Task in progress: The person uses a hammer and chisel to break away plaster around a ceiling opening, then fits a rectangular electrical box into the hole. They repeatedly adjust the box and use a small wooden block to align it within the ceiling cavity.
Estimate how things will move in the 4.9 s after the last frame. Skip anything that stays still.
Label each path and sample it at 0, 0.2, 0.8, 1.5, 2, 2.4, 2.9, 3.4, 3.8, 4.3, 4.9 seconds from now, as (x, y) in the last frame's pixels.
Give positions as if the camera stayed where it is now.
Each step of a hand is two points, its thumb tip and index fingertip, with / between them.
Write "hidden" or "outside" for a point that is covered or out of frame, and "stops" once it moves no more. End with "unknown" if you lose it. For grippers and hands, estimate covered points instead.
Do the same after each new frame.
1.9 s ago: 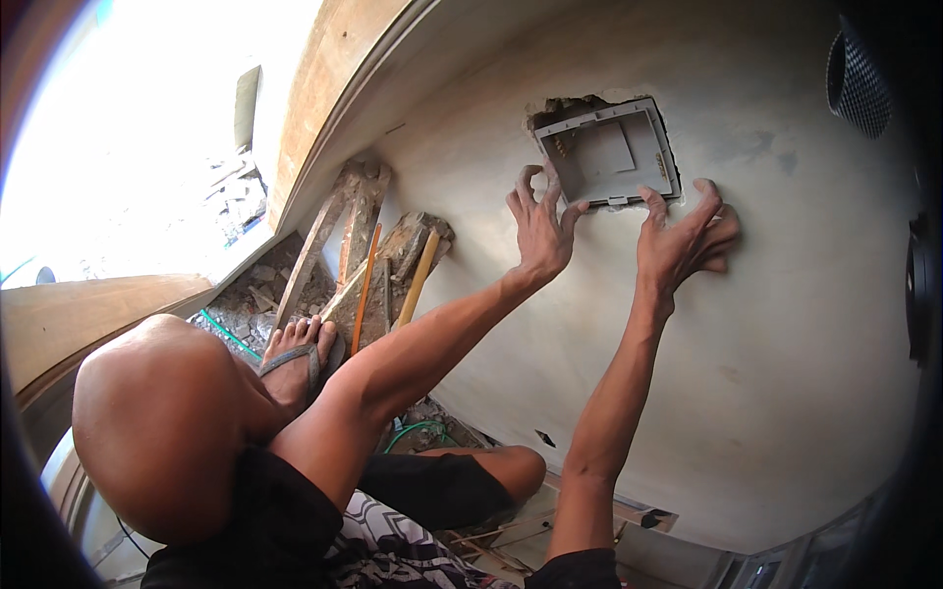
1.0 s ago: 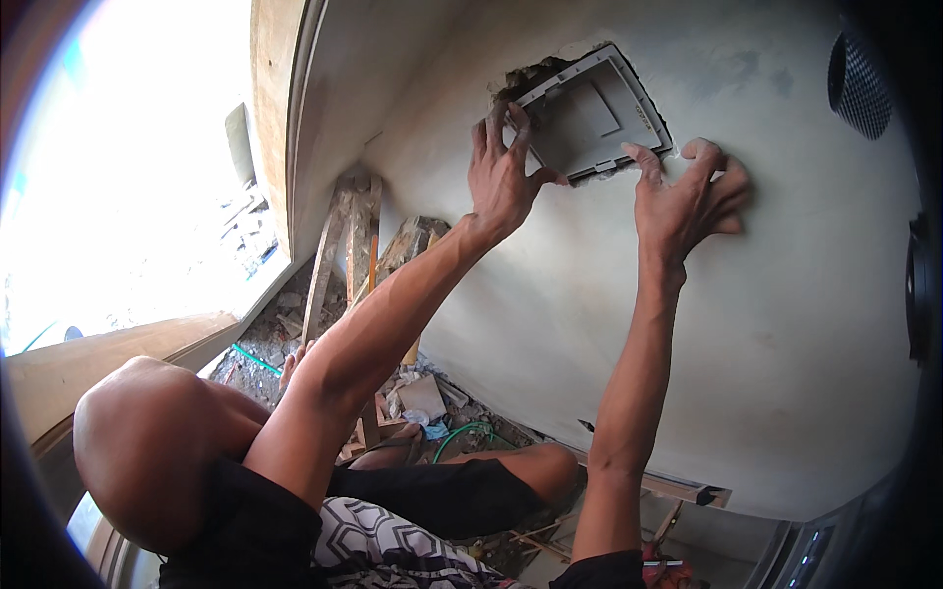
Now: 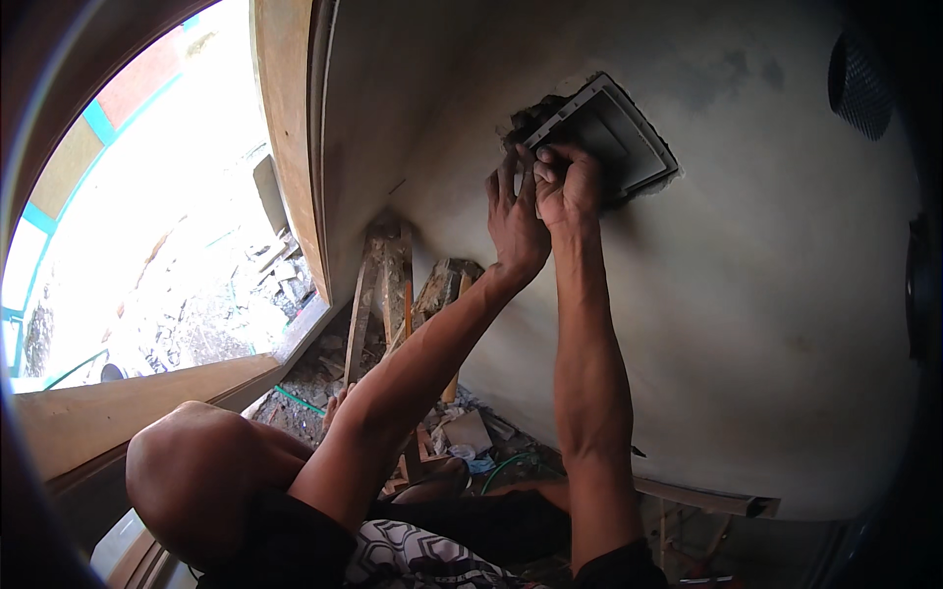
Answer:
gray rectangular electrical box: (604, 141) (606, 141) (594, 150) (593, 149) (620, 142) (614, 146) (624, 144) (611, 135) (629, 150) (572, 138) (597, 136)
left hand: (544, 199)/(533, 158) (545, 195)/(522, 146) (552, 206)/(535, 146) (558, 199)/(538, 147) (563, 201)/(543, 146) (547, 186)/(535, 147) (649, 149)/(647, 142) (640, 154)/(635, 146) (659, 172)/(644, 151) (521, 165)/(520, 146) (560, 207)/(566, 188)
right hand: (551, 144)/(551, 137) (543, 136)/(547, 138) (556, 215)/(549, 185) (565, 238)/(587, 209) (568, 137)/(593, 138) (565, 122)/(569, 129) (551, 297)/(556, 284) (525, 345)/(528, 331) (548, 249)/(558, 230) (539, 128)/(573, 107) (561, 143)/(568, 135)

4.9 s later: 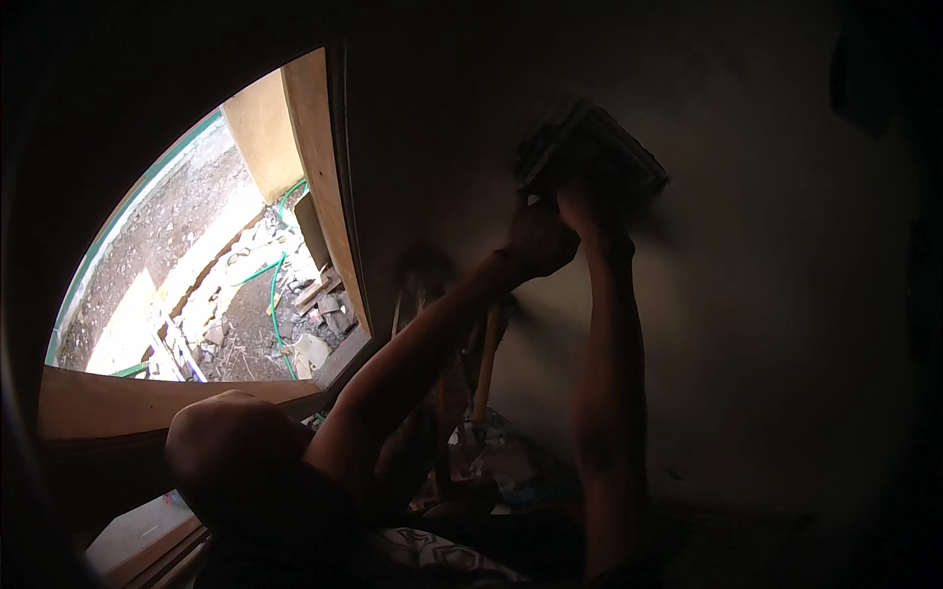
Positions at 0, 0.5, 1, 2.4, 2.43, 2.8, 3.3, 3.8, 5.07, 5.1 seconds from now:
gray rectangular electrical box: (597, 156) (609, 159) (602, 157) (516, 134) (511, 131) (494, 120) (554, 148) (561, 152) (571, 161) (571, 161)
left hand: (570, 228)/(575, 210) (585, 232)/(588, 199) (586, 226)/(586, 189) (542, 199)/(543, 191) (539, 195)/(540, 187) (523, 190)/(524, 182) (577, 211)/(582, 185) (585, 222)/(577, 203) (524, 270)/(513, 246) (527, 274)/(512, 251)
right hand: (563, 167)/(571, 159) (578, 156)/(562, 152) (577, 132)/(559, 131) (461, 427)/(469, 414) (461, 427)/(469, 415) (472, 430)/(480, 422) (490, 443)/(498, 416) (495, 444)/(503, 415) (502, 444)/(513, 418) (501, 444)/(512, 419)

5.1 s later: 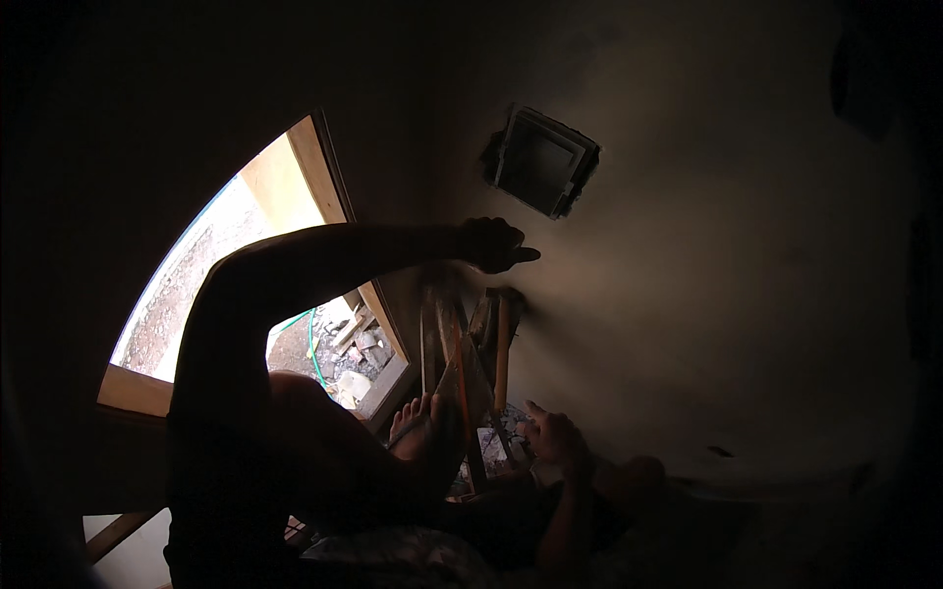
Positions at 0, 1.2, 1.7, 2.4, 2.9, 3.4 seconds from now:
gray rectangular electrical box: (542, 161) (542, 161) (542, 161) (525, 164) stops
thin pale stick: hidden (419, 331) (422, 348) (500, 127) (497, 126) (505, 127)
left hand: (520, 264)/(507, 248) (434, 377)/(426, 375) (439, 396)/(429, 393) (529, 195)/(475, 148) (532, 190)/(477, 138) (533, 182)/(480, 121)
right hand: (518, 425)/(528, 402) (458, 417)/(466, 420) (443, 419)/(443, 411) (422, 410)/(424, 411) (426, 406)/(428, 411) (427, 404)/(428, 406)

